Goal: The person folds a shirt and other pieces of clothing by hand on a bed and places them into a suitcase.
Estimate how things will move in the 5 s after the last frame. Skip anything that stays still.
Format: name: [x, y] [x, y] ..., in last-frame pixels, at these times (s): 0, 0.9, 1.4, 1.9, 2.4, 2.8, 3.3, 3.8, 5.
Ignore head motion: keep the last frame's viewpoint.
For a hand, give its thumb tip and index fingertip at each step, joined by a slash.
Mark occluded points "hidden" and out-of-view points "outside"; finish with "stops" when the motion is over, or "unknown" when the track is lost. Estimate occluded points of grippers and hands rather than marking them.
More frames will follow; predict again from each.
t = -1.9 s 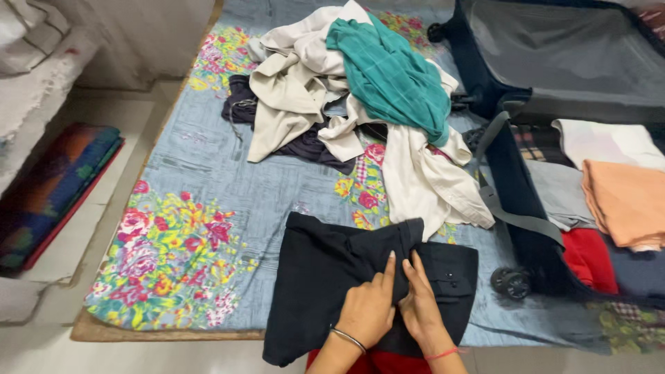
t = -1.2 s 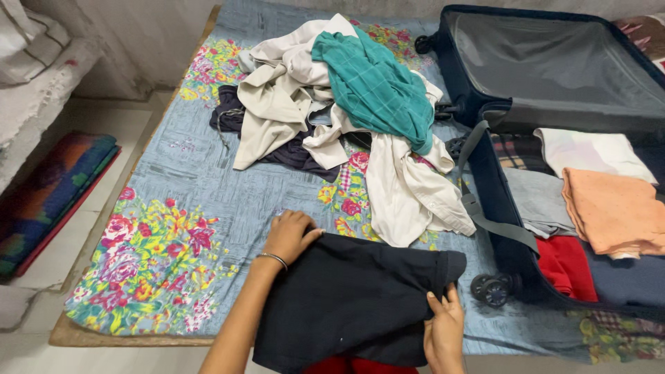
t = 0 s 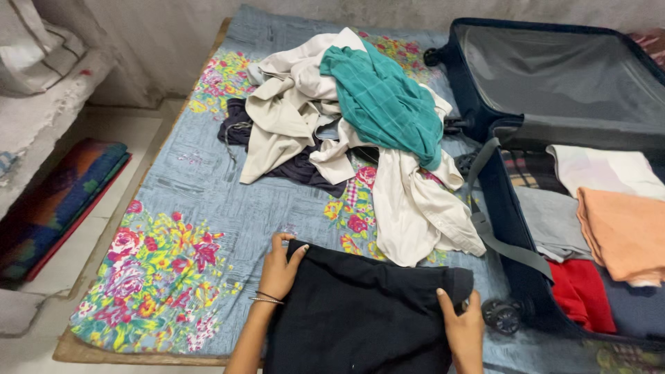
black trousers: [369, 315] [353, 247] [350, 246] [349, 265] [352, 259] stops
left hand: [304, 248]/[288, 238] [291, 277]/[264, 240] [287, 280]/[278, 251] [286, 264]/[282, 251] [306, 248]/[292, 226] [306, 248]/[291, 225] [305, 248]/[290, 224] [308, 247]/[295, 221] [318, 270]/[300, 242]
right hand: [441, 292]/[457, 288] [418, 250]/[438, 236] [415, 263]/[430, 243] [381, 257]/[384, 242] [280, 208]/[280, 201] [274, 181]/[282, 185] [264, 209]/[272, 208] [299, 244]/[295, 217] [361, 267]/[372, 238]

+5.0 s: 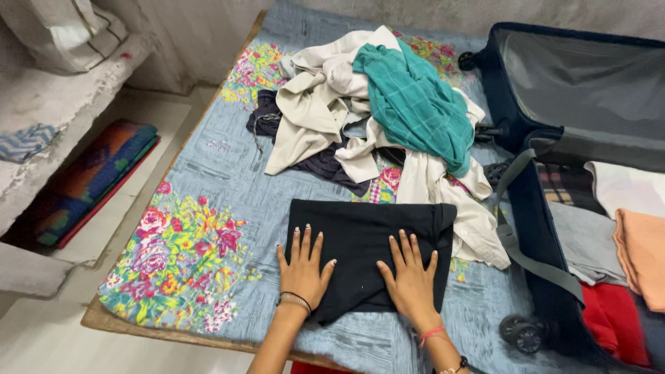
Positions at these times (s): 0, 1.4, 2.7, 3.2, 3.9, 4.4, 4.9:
black trousers: [369, 258] [361, 259] [351, 261] [359, 266] [365, 272] stops
left hand: [336, 263]/[320, 233] [303, 268]/[297, 222] [358, 275]/[353, 224] [395, 285]/[397, 243] [420, 323]/[422, 309] [357, 259]/[350, 235] [343, 214]/[325, 209]
right hand: [380, 264]/[392, 236] [350, 234]/[356, 210] [364, 280]/[359, 261] [392, 274]/[399, 251] [359, 235]/[364, 212] [360, 237]/[366, 213] [373, 233]/[381, 212]

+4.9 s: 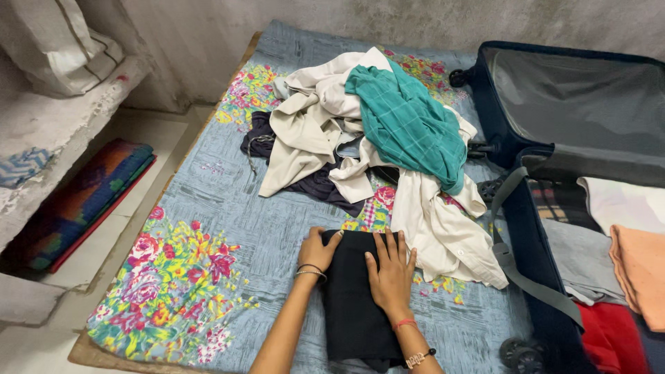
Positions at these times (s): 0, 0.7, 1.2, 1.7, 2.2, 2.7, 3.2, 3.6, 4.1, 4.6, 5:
black trousers: [362, 296] [361, 297] [361, 297] [367, 299] [343, 217] [369, 273] [364, 277] stops
left hand: [339, 235]/[320, 229] [351, 254]/[341, 228] [362, 309]/[343, 270] [360, 309]/[341, 271] [300, 284]/[309, 267] [309, 282]/[308, 267] [316, 287]/[308, 258] [350, 264]/[339, 236] [345, 272]/[321, 244] [346, 279]/[303, 257] [349, 287]/[304, 281]
right hand: [368, 254]/[376, 233] [370, 255]/[378, 234] [385, 290]/[406, 269] [390, 280]/[382, 284] [378, 249]/[373, 223] [355, 323]/[350, 290] [392, 293]/[394, 282] [358, 263]/[368, 237] [376, 281]/[395, 255] [406, 292]/[435, 279] [400, 289]/[421, 297]

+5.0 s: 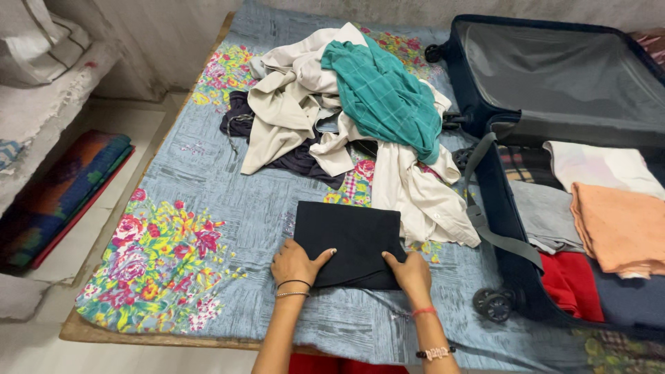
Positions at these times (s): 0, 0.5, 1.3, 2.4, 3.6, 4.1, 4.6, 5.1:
black trousers: [348, 245] [360, 268] [586, 270] outside [635, 272] stops
teal checked shirt: [387, 96] [387, 96] [387, 96] [387, 96] [387, 96] [387, 96] [382, 88] [374, 104]
left hand: [335, 252]/[292, 249] [324, 260]/[297, 266] [538, 287]/[542, 237] [662, 275]/[643, 234] [594, 232]/[596, 180] [435, 145]/[433, 111] [403, 159]/[405, 113] [360, 163]/[370, 143]
right hand: [384, 254]/[404, 261] [403, 277]/[402, 265] [658, 284]/[638, 257] outside [574, 229]/[591, 188] [427, 153]/[434, 119] [418, 134]/[417, 126] [384, 155]/[380, 158]

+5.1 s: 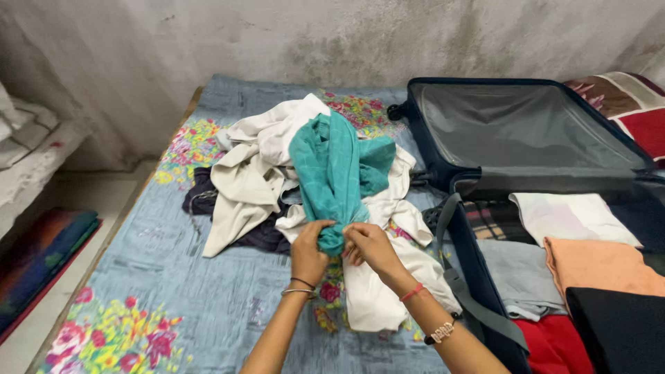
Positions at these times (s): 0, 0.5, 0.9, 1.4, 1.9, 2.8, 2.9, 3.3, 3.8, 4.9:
teal checked shirt: [335, 177] [333, 286] [297, 324] [291, 361] [273, 370] [294, 350] [293, 343] [278, 298] [279, 303] [298, 373]
left hand: [323, 244]/[331, 223] outside outside [182, 345]/[195, 333] outside/[122, 334] [182, 312]/[179, 304] [174, 310]/[169, 300] [173, 265]/[154, 246] [175, 329]/[181, 310] [236, 371]/[243, 364]
right hand: [348, 232]/[345, 233] [315, 269]/[340, 221] [335, 299]/[343, 274] [309, 372]/[308, 315] [352, 336]/[373, 318] [370, 243]/[375, 240] [366, 233]/[368, 232] [283, 189]/[283, 150] outside/[262, 333] [378, 362]/[362, 341]

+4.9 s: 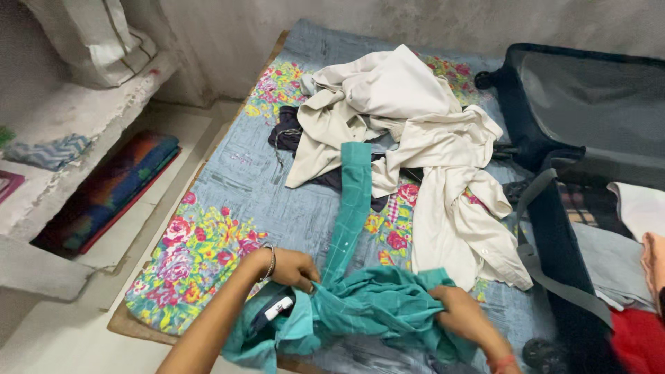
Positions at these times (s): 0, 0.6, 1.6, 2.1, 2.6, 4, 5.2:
teal checked shirt: [359, 306] [386, 284] [358, 240] [349, 215] [322, 182] [313, 212] [318, 230]
left hand: [311, 289]/[315, 286] [343, 258]/[363, 211] [293, 179]/[291, 181] [268, 150]/[274, 149] [281, 175]/[275, 163] [289, 280]/[294, 255] [266, 321]/[281, 306]
right hand: [436, 314]/[422, 294] [426, 350]/[440, 276] [444, 221]/[446, 210] [398, 121]/[395, 117] [329, 150]/[325, 124] [413, 260]/[418, 233] [497, 287]/[493, 283]

